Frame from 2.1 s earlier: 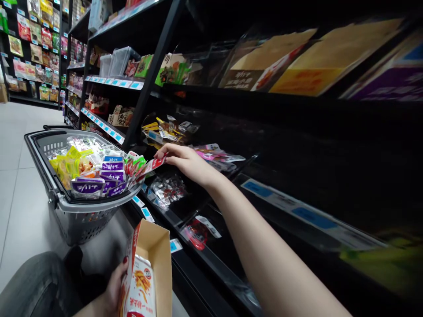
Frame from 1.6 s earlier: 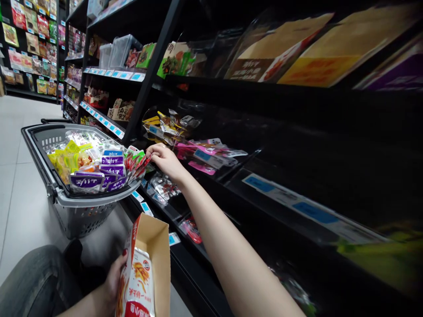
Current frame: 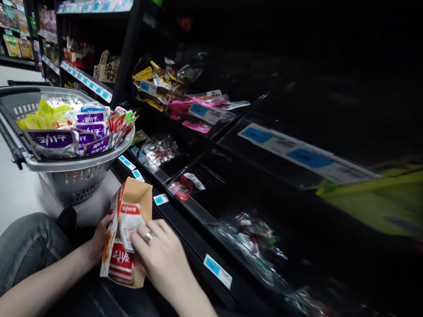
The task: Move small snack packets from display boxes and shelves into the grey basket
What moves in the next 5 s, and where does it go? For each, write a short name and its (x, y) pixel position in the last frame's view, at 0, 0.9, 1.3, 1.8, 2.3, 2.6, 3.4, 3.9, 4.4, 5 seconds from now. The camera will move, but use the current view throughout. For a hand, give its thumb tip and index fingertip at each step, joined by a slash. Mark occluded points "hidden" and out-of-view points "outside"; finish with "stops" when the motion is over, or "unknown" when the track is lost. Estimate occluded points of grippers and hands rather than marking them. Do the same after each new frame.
orange cardboard display box: (127, 232) (129, 240) (127, 238) (130, 243) (136, 222) (136, 218) (136, 223) (132, 236) (131, 248) (128, 242)
red and white snack packet: (130, 225) (143, 232) (157, 246) (187, 258) (185, 143) (145, 99) (120, 125) hidden hidden hidden
left hand: (117, 212)/(131, 219) (122, 220)/(134, 227) (121, 219)/(134, 228) (123, 223)/(135, 235) (121, 214)/(136, 224) (121, 213)/(137, 223) (121, 215)/(139, 222) (120, 215)/(134, 220) (123, 223)/(136, 230) (122, 221)/(133, 228)
right hand: (134, 238)/(137, 244) (151, 226)/(154, 229) (175, 220)/(175, 222) (207, 219)/(199, 231) (202, 134)/(192, 134) (171, 78)/(155, 81) (128, 117)/(119, 124) (142, 190)/(133, 179) (128, 248)/(138, 227) (148, 221)/(142, 222)

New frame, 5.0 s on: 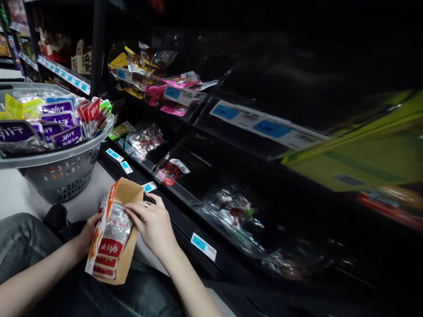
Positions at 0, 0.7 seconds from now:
red and white snack packet: (115, 231) (134, 201)
right hand: (128, 207)/(123, 208) (149, 201)/(154, 202)

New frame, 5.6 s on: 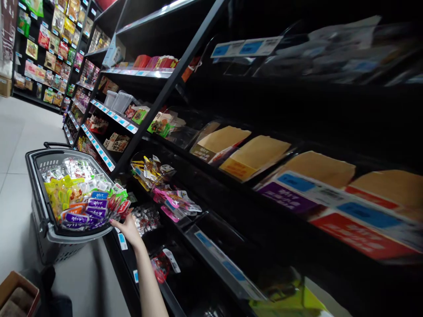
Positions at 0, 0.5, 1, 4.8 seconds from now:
red and white snack packet: hidden outside outside (69, 307)
right hand: (115, 220)/(122, 208) outside/(74, 311) outside/(53, 316) (84, 293)/(78, 283)

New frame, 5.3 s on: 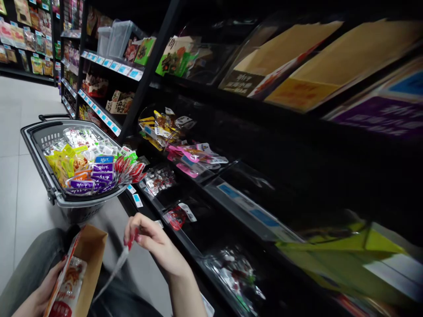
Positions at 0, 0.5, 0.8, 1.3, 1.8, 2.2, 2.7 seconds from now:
orange cardboard display box: (78, 273) (79, 273) (81, 271) (85, 263) (85, 262) (85, 264) (82, 269)
red and white snack packet: (116, 267) (149, 265) (141, 202) (139, 157) (131, 165) (130, 168) (127, 170)
right hand: (132, 236)/(133, 239) (168, 219)/(167, 232) (162, 193)/(161, 198) (154, 140)/(147, 143) (138, 156)/(130, 159) (135, 164)/(125, 166) (135, 165)/(130, 171)

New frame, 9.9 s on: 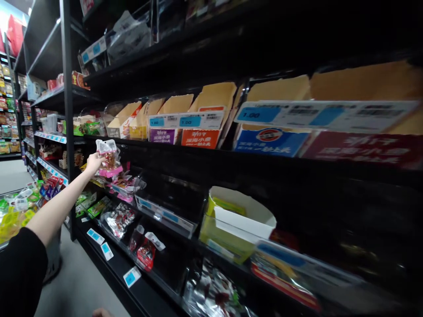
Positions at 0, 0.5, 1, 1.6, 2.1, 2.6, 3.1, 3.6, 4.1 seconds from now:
pair of pink-edged clear snack packets: hidden (64, 264) outside (55, 304) outside outside (59, 313) (55, 314) (65, 310)
pink-edged clear snack packet: hidden (87, 252) (89, 306) (105, 299) outside (111, 316) (110, 309) (78, 316) (93, 309)

